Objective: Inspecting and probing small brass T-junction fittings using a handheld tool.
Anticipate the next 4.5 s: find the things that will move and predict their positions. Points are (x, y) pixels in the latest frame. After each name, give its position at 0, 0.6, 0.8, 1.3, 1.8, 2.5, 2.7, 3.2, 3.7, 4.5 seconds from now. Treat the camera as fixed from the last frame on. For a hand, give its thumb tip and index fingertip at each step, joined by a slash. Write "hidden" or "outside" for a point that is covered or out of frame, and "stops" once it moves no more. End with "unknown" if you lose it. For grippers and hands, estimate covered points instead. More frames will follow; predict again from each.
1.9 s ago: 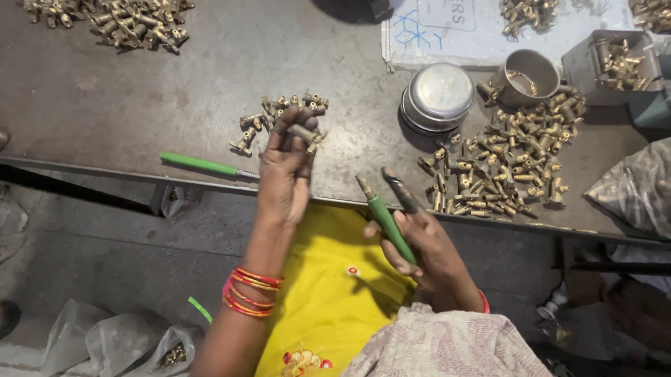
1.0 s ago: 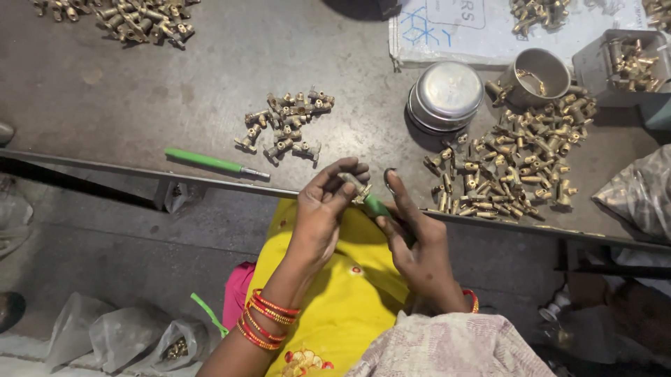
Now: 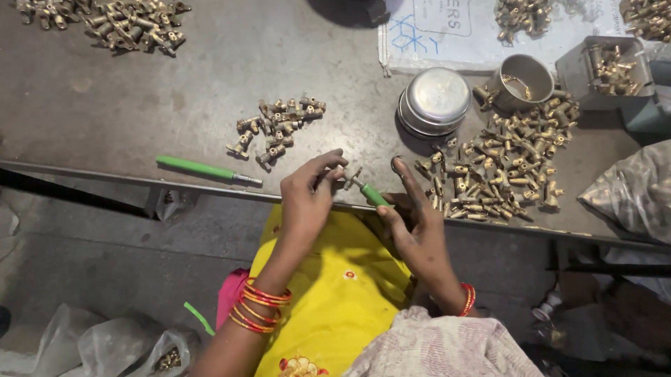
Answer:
green-handled probing tool: (374, 197) (374, 209) (380, 213) (365, 239) (372, 250) (367, 245) (362, 222) (353, 225) (373, 227) (373, 226)
brass T-junction fitting: (348, 176) (341, 180) (338, 198) (347, 215) (356, 222) (346, 215) (335, 207) (317, 188) (347, 185) (348, 195)
left hand: (330, 176)/(340, 161) (345, 179)/(339, 150) (335, 196)/(339, 170) (369, 209)/(377, 201) (378, 216)/(385, 218) (373, 210)/(377, 208) (363, 197)/(359, 195) (303, 157)/(322, 157) (340, 177)/(346, 156) (348, 191)/(359, 172)
right hand: (383, 210)/(401, 161) (384, 211)/(395, 166) (389, 218)/(402, 172) (381, 232)/(402, 162) (379, 216)/(401, 163) (382, 209)/(383, 161) (376, 232)/(387, 180) (363, 239)/(382, 183) (380, 225)/(395, 173) (389, 222)/(383, 184)

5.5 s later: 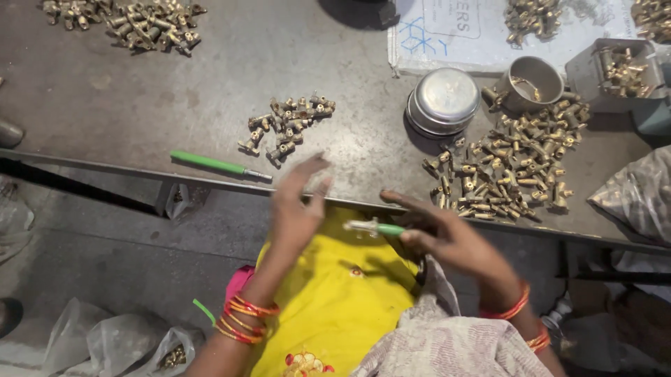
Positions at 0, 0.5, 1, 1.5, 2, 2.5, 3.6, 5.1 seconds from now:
green-handled probing tool: (388, 229) (423, 186) (379, 198) (387, 193) (385, 214) (386, 254) (377, 222) (382, 208)
brass T-junction fitting: (280, 153) (287, 150) (357, 175) (361, 173) (358, 202) (374, 220) (355, 200) (360, 181)
left hand: (328, 180)/(326, 163) (291, 150)/(287, 145) (356, 163)/(351, 162) (362, 171)/(360, 151) (373, 198)/(376, 187) (394, 217)/(398, 220) (381, 195)/(379, 194) (358, 180)/(365, 157)
right hand: (403, 234)/(395, 186) (428, 193)/(456, 150) (389, 214)/(411, 164) (400, 205)/(413, 159) (391, 219)/(420, 168) (378, 218)/(415, 152) (390, 226)/(401, 176) (395, 215)/(413, 165)

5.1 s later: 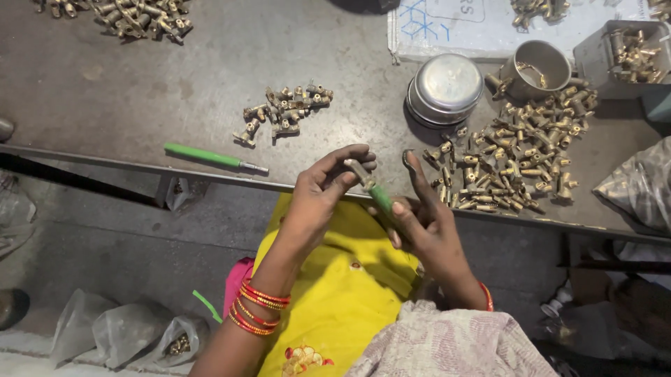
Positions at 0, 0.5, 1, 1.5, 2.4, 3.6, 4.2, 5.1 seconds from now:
green-handled probing tool: (383, 200) (390, 218) (383, 199) (450, 157) (378, 193) (373, 223) (383, 237) (377, 246)
brass T-junction fitting: (360, 173) (286, 127) (357, 177) (421, 133) hidden hidden hidden hidden
brass T-junction fitting: (285, 130) (285, 130) (285, 130) (287, 130) (353, 169) (356, 201) (366, 204) (371, 203)
left hand: (357, 172)/(365, 148) (293, 138)/(284, 107) (352, 172)/(358, 153) (296, 141)/(294, 121) (352, 161)/(343, 163) (376, 192)/(386, 184) (391, 198)/(399, 202) (394, 200)/(397, 206)
right hand: (396, 208)/(415, 155) (409, 208)/(392, 174) (389, 214)/(415, 158) (442, 178)/(448, 131) (389, 208)/(411, 158) (386, 219)/(407, 164) (401, 194)/(416, 143) (374, 186)/(373, 152)

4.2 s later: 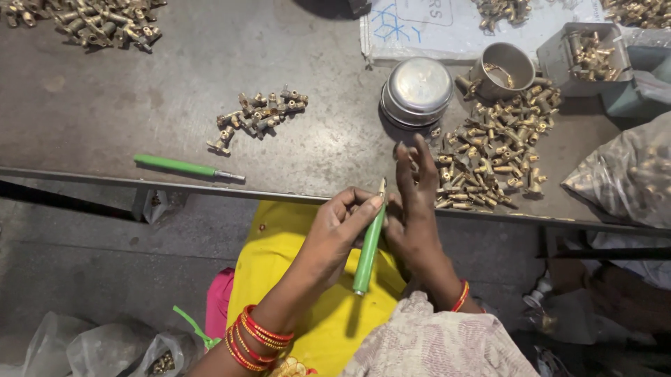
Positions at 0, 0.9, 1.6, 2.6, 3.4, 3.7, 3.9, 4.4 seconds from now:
green-handled probing tool: (370, 242) (364, 252) (364, 211) (366, 213) (373, 225) (364, 207) (363, 208) (352, 217)
brass T-junction fitting: (351, 210) (355, 209) (333, 198) (336, 180) (278, 144) (316, 167) (317, 176) (326, 200)
left hand: (376, 203)/(384, 206) (379, 205)/(382, 210) (362, 188)/(352, 188) (331, 170)/(333, 144) (273, 146)/(258, 114) (310, 167)/(306, 135) (316, 175)/(315, 144) (326, 201)/(326, 173)
right hand: (386, 199)/(397, 147) (358, 192)/(355, 158) (372, 216)/(394, 161) (377, 214)/(388, 157) (391, 217)/(371, 180) (376, 222)/(392, 164) (375, 219)/(390, 165) (361, 230)/(368, 174)

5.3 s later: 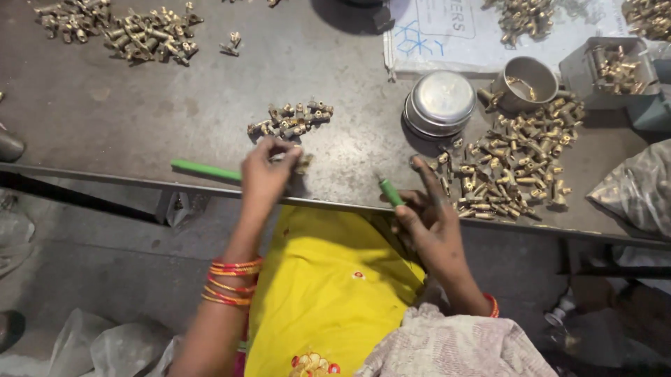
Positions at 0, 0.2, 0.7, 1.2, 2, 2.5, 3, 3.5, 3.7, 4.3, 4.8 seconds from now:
green-handled probing tool: (390, 193) (375, 198) (374, 207) (375, 226) (375, 213) (368, 238) (377, 256) (372, 261) (374, 254) (371, 212) (368, 207)
brass T-junction fitting: (299, 162) (336, 175) (347, 186) (348, 195) (327, 192) (352, 215) (360, 218) (362, 218) (361, 218) (325, 189) (342, 186)
left hand: (297, 150)/(290, 148) (331, 163)/(326, 163) (352, 179)/(336, 155) (349, 189)/(340, 160) (332, 194)/(339, 170) (371, 208)/(380, 203) (383, 213)/(389, 217) (386, 216)/(387, 220) (383, 214)/(388, 214) (346, 178)/(346, 182) (346, 166)/(351, 164)
right hand: (398, 208)/(420, 159) (384, 213)/(403, 166) (378, 219)/(397, 168) (383, 218)/(401, 171) (378, 227)/(404, 170) (384, 233)/(401, 163) (364, 229)/(399, 172) (364, 200)/(363, 168) (399, 195)/(383, 150) (383, 222)/(403, 170) (368, 223)/(396, 167)

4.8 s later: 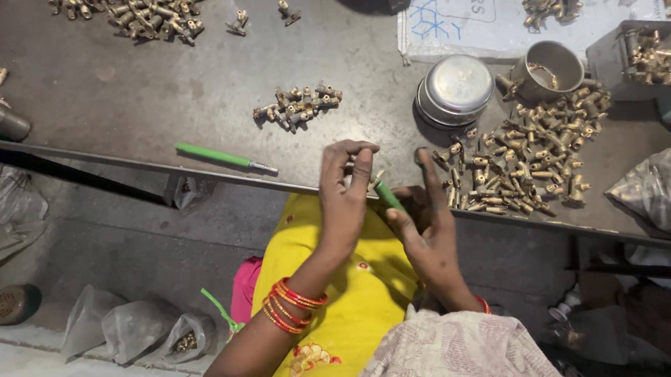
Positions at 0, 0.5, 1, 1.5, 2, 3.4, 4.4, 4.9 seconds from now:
green-handled probing tool: (388, 197) (402, 190) (404, 212) (401, 199) (401, 199) (390, 189) (389, 203) (393, 228)
brass T-junction fitting: (365, 174) (382, 168) (382, 178) (354, 158) (379, 178) hidden hidden hidden
brass T-junction fitting: hidden hidden hidden hidden hidden (368, 166) (361, 193) (373, 199)
left hand: (367, 153)/(372, 151) (371, 163)/(382, 139) (376, 176)/(385, 154) (352, 158)/(353, 135) (377, 174)/(384, 157) (365, 154)/(356, 147) (376, 192)/(379, 173) (397, 192)/(402, 192)
right hand: (387, 213)/(420, 155) (408, 207)/(434, 153) (424, 209)/(397, 215) (414, 212)/(436, 156) (407, 212)/(431, 159) (399, 204)/(420, 157) (395, 214)/(425, 155) (398, 231)/(412, 161)

